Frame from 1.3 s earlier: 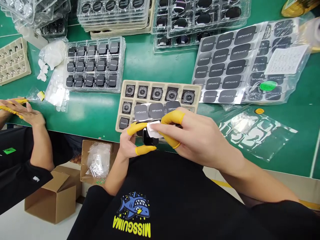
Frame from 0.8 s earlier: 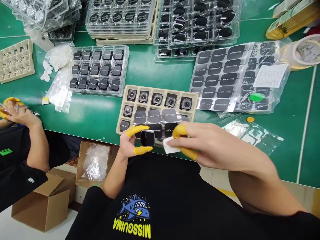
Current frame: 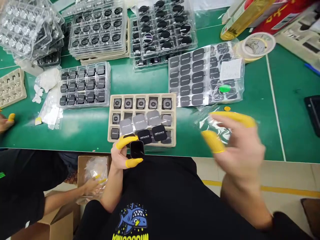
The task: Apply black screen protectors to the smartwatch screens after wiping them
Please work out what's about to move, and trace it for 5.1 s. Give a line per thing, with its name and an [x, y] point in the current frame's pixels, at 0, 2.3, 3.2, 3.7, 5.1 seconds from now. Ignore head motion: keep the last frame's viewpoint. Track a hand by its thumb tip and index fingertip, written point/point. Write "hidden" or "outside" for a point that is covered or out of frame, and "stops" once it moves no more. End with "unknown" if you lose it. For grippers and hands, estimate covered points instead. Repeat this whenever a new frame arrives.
black square smartwatch: [137, 149] [138, 155] [139, 159] [135, 152] [140, 142]
white cleaning wipe: [214, 120] [236, 128] stops
clear strip of black screen protectors: [143, 127] [144, 137] [138, 139] [139, 133] [136, 123]
left hand: [143, 161]/[134, 139] [87, 125]/[88, 125] [78, 124]/[81, 131] [142, 160]/[133, 143] [147, 153]/[136, 132]
right hand: [203, 131]/[207, 117] [157, 140]/[158, 136] [162, 138]/[160, 139] [156, 137]/[153, 140] [138, 141]/[145, 142]

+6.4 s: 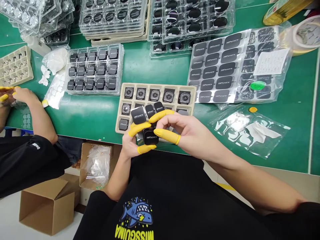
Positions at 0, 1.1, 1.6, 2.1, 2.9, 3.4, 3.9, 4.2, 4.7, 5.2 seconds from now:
black square smartwatch: [150, 137] [153, 138] [152, 138] [151, 137] [147, 135] [138, 110] stops
black square smartwatch: [126, 109] [126, 109] [126, 109] [126, 109] [126, 109] [126, 109] [126, 109] [124, 109] [127, 138] [137, 142]
clear strip of black screen protectors: [149, 113] [152, 116] [153, 116] [151, 118] [143, 120] [110, 132] [96, 125] [100, 124] [119, 126] [137, 129]
left hand: [154, 148]/[147, 125] [157, 153]/[150, 128] [158, 152]/[151, 129] [157, 147]/[150, 128] [151, 144]/[147, 127] [106, 145]/[104, 142] [97, 138]/[96, 136] [102, 136]/[101, 133] [124, 145]/[124, 140] [143, 160]/[134, 133]
right hand: [152, 133]/[157, 134] [143, 142]/[155, 136] [145, 140]/[153, 137] [153, 129]/[158, 136] [144, 133]/[147, 135] [140, 109]/[141, 110] [126, 112]/[127, 108] [127, 111]/[123, 106] [115, 144]/[123, 137] [137, 142]/[144, 143]

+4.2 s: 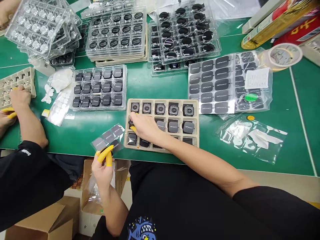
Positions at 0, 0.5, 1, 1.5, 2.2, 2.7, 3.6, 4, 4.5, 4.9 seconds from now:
black square smartwatch: [133, 123] [143, 155] [157, 160] [156, 160] [158, 157] [163, 157] [152, 152] [165, 154] [160, 156] [161, 154]
white cleaning wipe: [262, 139] [262, 139] [262, 139] [262, 139] [262, 139] [262, 139] [264, 131] [286, 136] [162, 166] [164, 164]
clear strip of black screen protectors: [109, 140] [132, 143] [154, 145] [158, 142] [157, 140] [159, 139] [159, 137] [174, 138] [174, 139] [172, 138]
left hand: [111, 153]/[110, 150] [138, 163]/[138, 157] [163, 179]/[152, 150] [170, 176]/[157, 150] [171, 174]/[157, 149] [169, 172]/[155, 149] [158, 163]/[143, 142] [172, 177]/[159, 143] [174, 177]/[161, 147] [172, 172]/[159, 145]
right hand: [135, 125]/[130, 120] [135, 164]/[137, 154] [161, 162]/[162, 160] [161, 156]/[155, 152] [163, 155]/[159, 153] [174, 160]/[177, 163] [263, 132]/[267, 128] [277, 134]/[290, 135] [175, 167]/[162, 166] [177, 165]/[163, 163]

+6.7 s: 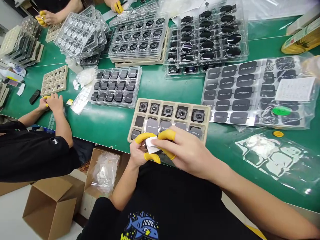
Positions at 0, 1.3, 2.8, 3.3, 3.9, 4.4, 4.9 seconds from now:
black square smartwatch: [150, 144] [140, 140] [151, 144] [155, 146] [155, 147] [152, 145] [153, 149]
white cleaning wipe: [153, 145] [154, 142] [195, 147] [162, 148] [194, 136] [156, 146] [182, 146]
clear strip of black screen protectors: [160, 128] [150, 129] [164, 132] [167, 129] [170, 134] [166, 132] [168, 137]
left hand: [156, 165]/[151, 136] [141, 158]/[139, 132] [153, 166]/[148, 134] [164, 164]/[159, 137] [155, 166]/[153, 137] [158, 164]/[156, 137] [151, 165]/[151, 138]
right hand: [165, 146]/[150, 147] [168, 143]/[159, 145] [200, 142]/[192, 141] [174, 146]/[158, 146] [202, 135]/[195, 137] [167, 148]/[150, 147] [196, 140]/[185, 143]

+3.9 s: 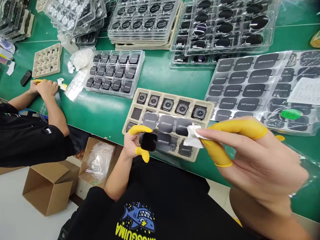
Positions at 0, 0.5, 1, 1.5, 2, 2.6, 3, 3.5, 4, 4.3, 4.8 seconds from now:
black square smartwatch: [149, 141] [146, 139] [146, 143] [149, 142] [145, 141] [146, 146] [144, 147] [144, 146] [143, 147] [140, 146] [144, 148]
white cleaning wipe: [193, 136] [149, 142] [183, 145] [150, 141] [174, 142] [154, 147] [161, 169] [152, 152] [152, 148] [155, 163] [163, 165]
clear strip of black screen protectors: [166, 129] [162, 127] [164, 132] [163, 126] [162, 131] [163, 130] [161, 135] [160, 130] [160, 128] [154, 133] [162, 136]
left hand: [146, 161]/[148, 131] [149, 160]/[151, 131] [141, 159]/[146, 132] [146, 164]/[151, 132] [141, 162]/[144, 130] [142, 170]/[148, 134] [143, 174]/[144, 136] [144, 172]/[145, 135] [143, 175]/[145, 136] [139, 170]/[140, 134] [138, 174]/[143, 136]
right hand: [201, 133]/[193, 136] [161, 144]/[143, 142] [193, 138]/[181, 141] [163, 141]/[148, 138] [184, 141]/[174, 141] [165, 146]/[153, 143] [174, 164]/[157, 166] [163, 154]/[147, 154] [162, 146]/[147, 146] [166, 164]/[155, 169] [176, 165]/[159, 165]

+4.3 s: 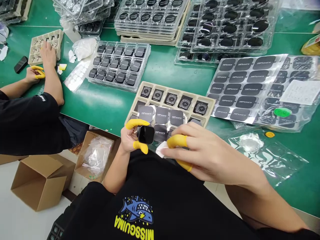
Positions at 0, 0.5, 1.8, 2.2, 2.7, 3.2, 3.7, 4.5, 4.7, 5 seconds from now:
black square smartwatch: [146, 135] [150, 137] [150, 138] [150, 139] [158, 139] [155, 141] [156, 140] [157, 139] [153, 137] [151, 136]
white cleaning wipe: [162, 149] [170, 151] [187, 137] [194, 137] [167, 141] [189, 139] [159, 141] [164, 136] [157, 136] [184, 158]
clear strip of black screen protectors: [161, 122] [169, 125] [167, 126] [169, 127] [178, 124] [174, 127] [176, 125] [174, 124] [171, 122] [169, 124]
left hand: [145, 157]/[146, 124] [144, 161]/[148, 126] [148, 161]/[150, 127] [150, 161]/[149, 128] [158, 163]/[160, 129] [155, 161]/[155, 129] [161, 162]/[160, 131] [157, 161]/[157, 129] [157, 158]/[156, 127] [150, 159]/[151, 126]
right hand: [174, 151]/[161, 155] [182, 151]/[167, 150] [197, 133]/[182, 128] [204, 133]/[190, 131] [178, 144]/[164, 137] [199, 139]/[184, 134] [170, 146]/[155, 140] [177, 137]/[161, 130] [168, 138]/[153, 133] [193, 152]/[179, 157]

